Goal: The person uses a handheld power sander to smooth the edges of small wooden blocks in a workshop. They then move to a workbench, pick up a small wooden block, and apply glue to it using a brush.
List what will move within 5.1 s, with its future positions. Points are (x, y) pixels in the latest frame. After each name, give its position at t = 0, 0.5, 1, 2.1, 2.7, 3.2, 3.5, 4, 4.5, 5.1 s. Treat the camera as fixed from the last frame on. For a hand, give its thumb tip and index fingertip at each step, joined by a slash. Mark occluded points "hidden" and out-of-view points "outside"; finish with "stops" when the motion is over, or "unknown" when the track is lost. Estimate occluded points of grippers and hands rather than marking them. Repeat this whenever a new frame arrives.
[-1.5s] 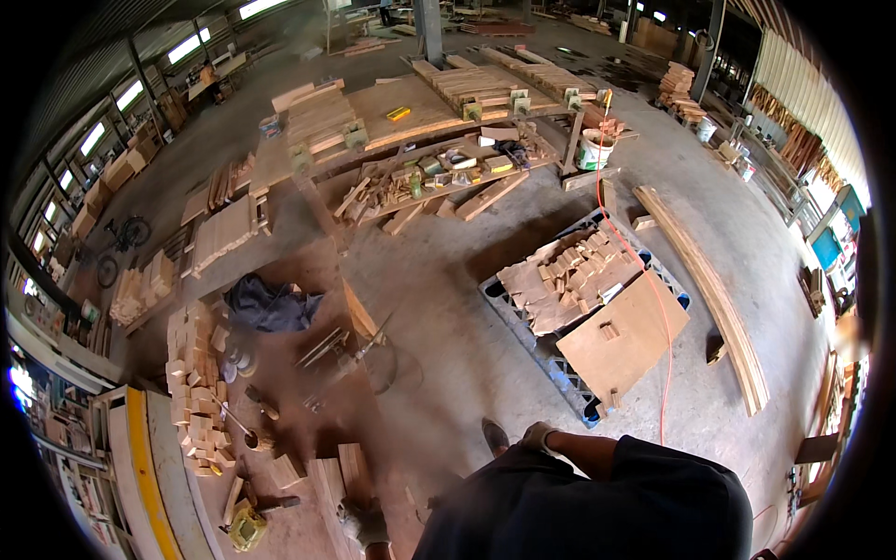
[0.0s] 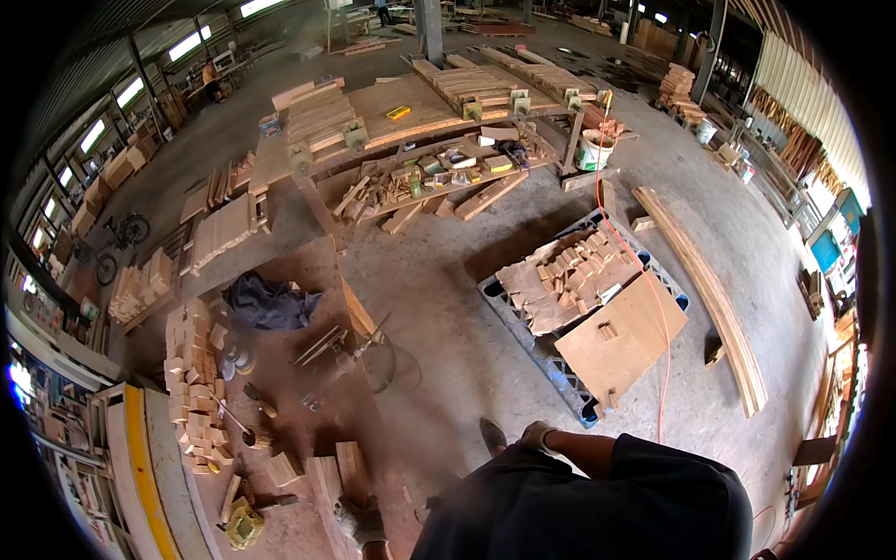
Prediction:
small rectangular wooden block: (288, 466) (288, 466) (288, 466) (288, 466) (288, 466) (288, 466) (288, 466) (288, 466) (280, 465) (258, 449)
long narrow wooden plank: (356, 491) (355, 488) outside outside outside outside outside outside stops
left hand: (372, 500)/(348, 499) (368, 494)/(347, 495) (367, 490)/(357, 490) (362, 493)/(350, 490) (356, 491)/(341, 489) (352, 487)/(341, 483) (360, 505)/(345, 501) (312, 475)/(302, 472) (299, 464)/(296, 462) (282, 435)/(280, 439)
right hand: (512, 446)/(525, 443) (513, 442)/(526, 436) (521, 418)/(529, 418) (363, 432)/(348, 427) (362, 442)/(345, 435) (349, 440)/(328, 432) (353, 467)/(332, 456) (354, 455)/(344, 448) (340, 452)/(340, 443) (334, 437)/(326, 437)

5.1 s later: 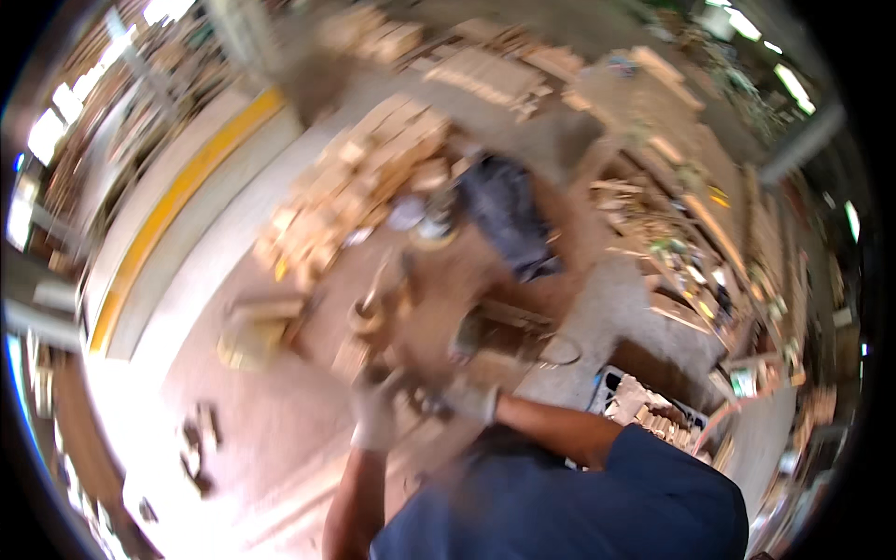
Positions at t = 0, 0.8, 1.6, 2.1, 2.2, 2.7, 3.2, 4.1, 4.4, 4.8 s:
small rectangular wooden block: (367, 361) (374, 387) (363, 388) (361, 381) (361, 381) (355, 373) (352, 363) (363, 353) (362, 363) (366, 364)
long wooden-handled glue brush: (378, 280) (378, 280) (382, 286) (375, 291) (378, 283) (389, 281) (399, 281) (402, 306) (402, 306) (412, 336)
left hand: (407, 371)/(398, 369) (381, 393)/(392, 384) (381, 397)/(375, 381) (377, 389)/(372, 371) (377, 389)/(372, 370) (358, 380)/(366, 363) (354, 370)/(361, 356) (373, 362)/(377, 349) (381, 368)/(379, 349) (383, 369)/(378, 353)
right hand: (431, 392)/(422, 381) (402, 402)/(410, 408) (370, 293)/(375, 298) (363, 300)/(373, 304) (365, 292)/(375, 299) (379, 278)/(381, 287) (389, 276)/(392, 287) (400, 288)/(400, 302) (401, 295)/(398, 301) (407, 333)/(403, 333)

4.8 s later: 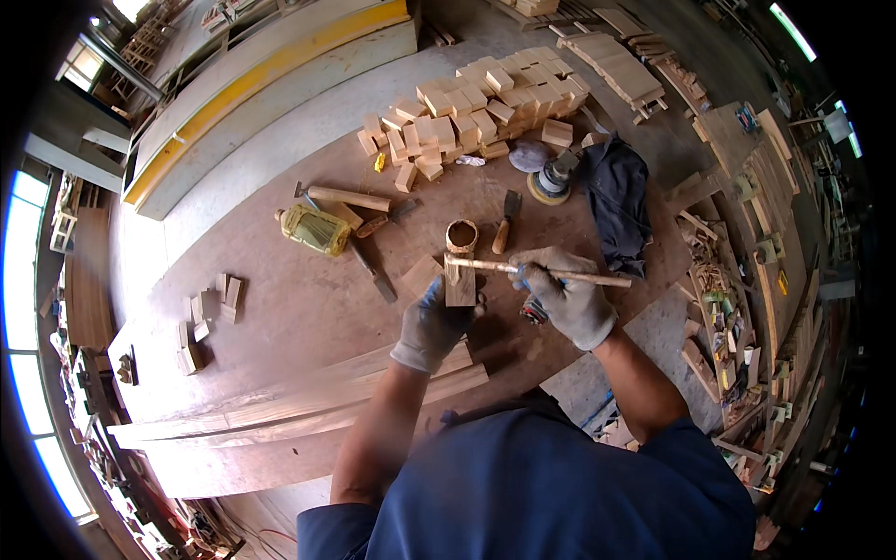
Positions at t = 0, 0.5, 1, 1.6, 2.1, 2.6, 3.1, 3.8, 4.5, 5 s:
small rectangular wooden block: (461, 280) (462, 285) (456, 284) (450, 278) (452, 276) (447, 275) (451, 282) (450, 281) (443, 275) (437, 268)
long wooden-handled glue brush: (539, 272) (545, 263) (552, 255) (540, 291) (527, 308) (538, 309) (555, 253) (558, 257) (540, 290) (522, 317)
left hand: (465, 292)/(463, 275) (477, 302)/(469, 279) (469, 300)/(466, 279) (460, 292)/(450, 276) (449, 290)/(454, 274) (456, 286)/(446, 270) (462, 296)/(455, 279) (468, 304)/(462, 281) (446, 289)/(450, 273) (436, 278)/(443, 266)
right hand: (531, 267)/(522, 265) (535, 256)/(524, 258) (547, 248)/(533, 249) (529, 288)/(522, 285) (508, 308)/(507, 303) (522, 305)/(520, 300) (552, 245)/(538, 246) (553, 253)/(541, 251) (531, 290)/(524, 285) (521, 328)/(506, 321)

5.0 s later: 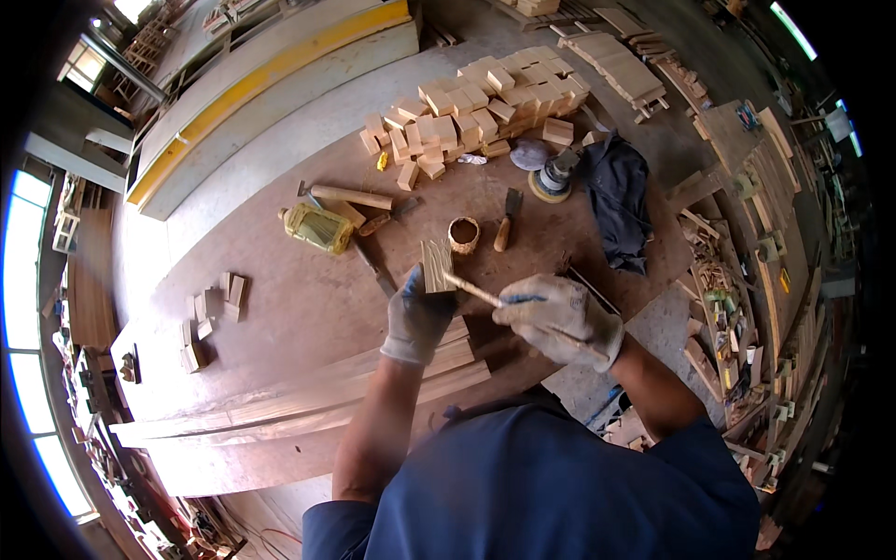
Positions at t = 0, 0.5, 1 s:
long wooden-handled glue brush: (521, 311) (536, 323) (536, 302)

